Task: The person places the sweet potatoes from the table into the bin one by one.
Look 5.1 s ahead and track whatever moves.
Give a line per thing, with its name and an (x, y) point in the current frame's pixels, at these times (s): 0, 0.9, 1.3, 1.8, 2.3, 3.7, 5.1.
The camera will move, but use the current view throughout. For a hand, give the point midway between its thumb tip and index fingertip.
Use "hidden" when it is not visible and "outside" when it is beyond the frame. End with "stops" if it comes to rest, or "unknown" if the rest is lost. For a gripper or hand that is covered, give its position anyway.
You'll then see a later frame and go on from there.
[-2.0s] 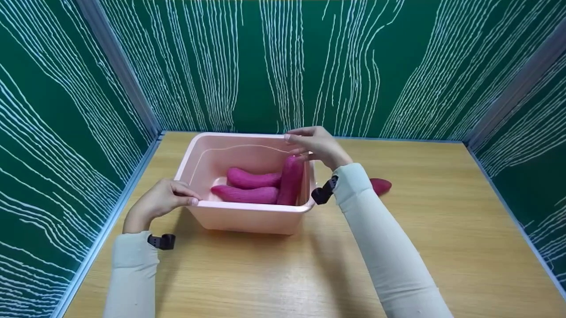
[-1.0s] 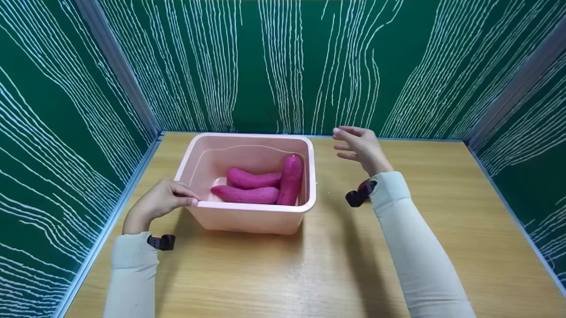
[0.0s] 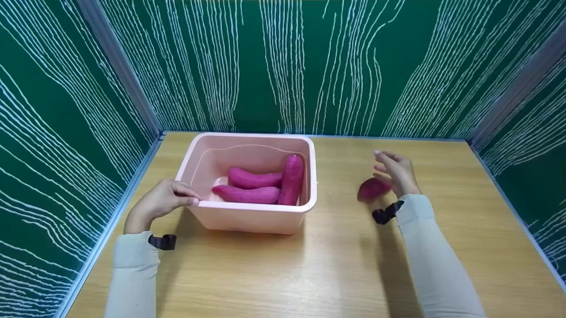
dark red curved sweet potato: (372, 188) (372, 188) (372, 188) (370, 187) (365, 186) (358, 185) (360, 181)
right hand: (390, 150) (405, 177) (398, 180) (391, 179) (383, 177) (372, 178) (374, 174)

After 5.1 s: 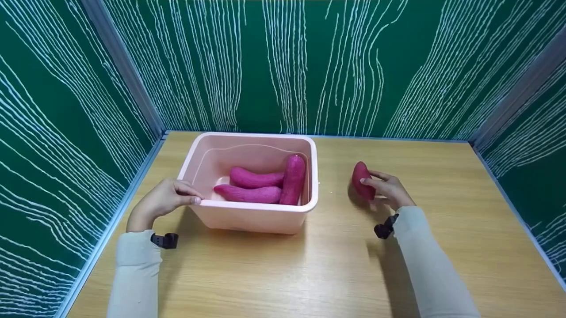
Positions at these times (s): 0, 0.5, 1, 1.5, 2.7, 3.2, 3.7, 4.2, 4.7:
dark red curved sweet potato: (362, 181) (359, 177) (357, 175) (355, 173) (339, 159) (324, 154) (308, 151) (294, 153) (284, 152)
right hand: (376, 175) (373, 171) (371, 168) (369, 167) (352, 150) (337, 145) (320, 144) (306, 145) (297, 145)

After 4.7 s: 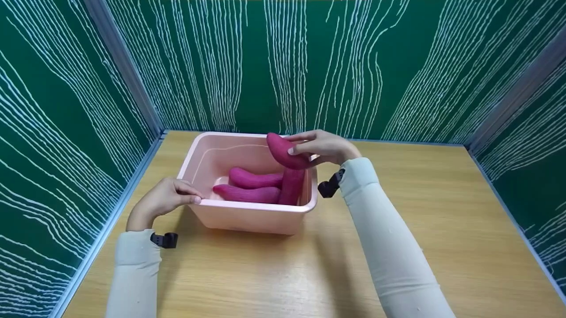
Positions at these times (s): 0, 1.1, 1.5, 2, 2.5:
dark red curved sweet potato: (285, 153) (272, 156) (271, 157) (273, 185) (273, 185)
right hand: (297, 146) (282, 148) (282, 150) (287, 149) (288, 147)

